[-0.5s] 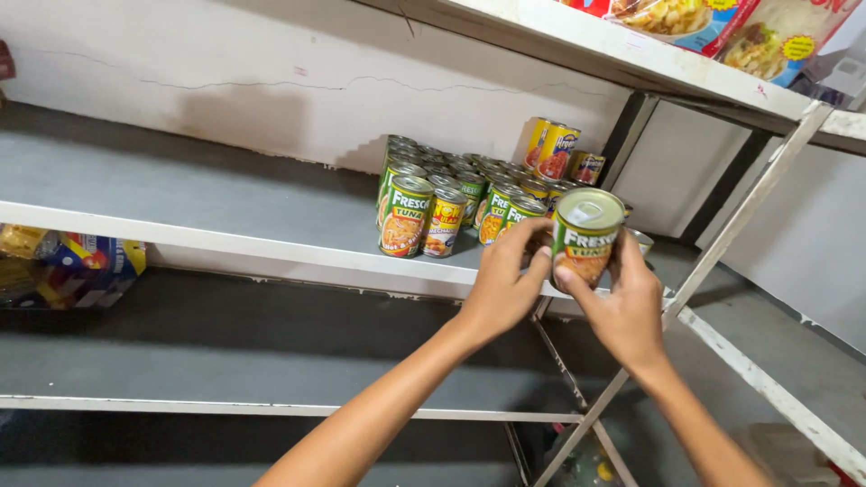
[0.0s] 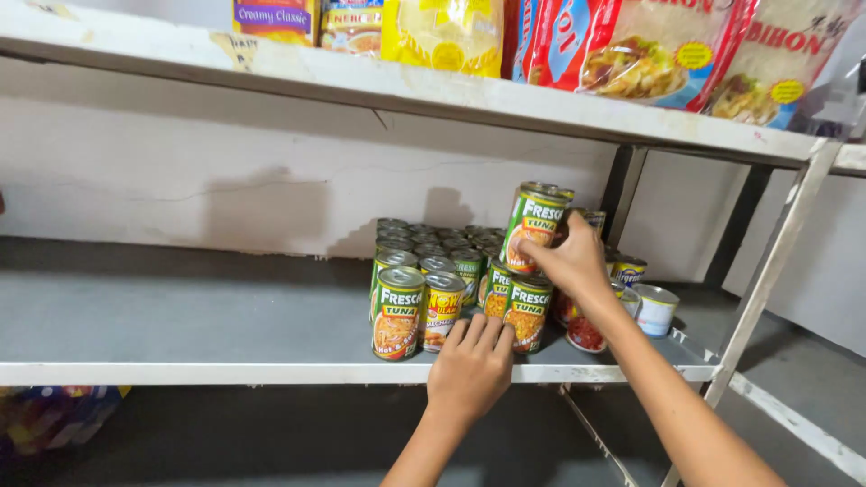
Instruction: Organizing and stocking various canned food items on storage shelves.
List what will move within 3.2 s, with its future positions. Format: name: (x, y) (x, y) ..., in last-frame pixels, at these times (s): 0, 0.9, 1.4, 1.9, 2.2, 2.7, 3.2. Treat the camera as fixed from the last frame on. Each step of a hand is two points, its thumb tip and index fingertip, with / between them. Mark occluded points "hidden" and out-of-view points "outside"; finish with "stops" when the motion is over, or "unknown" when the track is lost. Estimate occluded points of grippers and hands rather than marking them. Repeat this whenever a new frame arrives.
green Fresca tuna can: (534, 227) (482, 196) stops
left hand: (505, 349)/(503, 332) (498, 325)/(487, 323) (496, 324)/(482, 322) (501, 331)/(486, 311) (502, 337)/(512, 285) (521, 359)/(534, 312) outside
right hand: (520, 244)/(544, 224) (474, 206)/(482, 198) (471, 212)/(485, 203) (488, 210)/(505, 195) (501, 228)/(501, 222) (585, 315)/(582, 312) outside

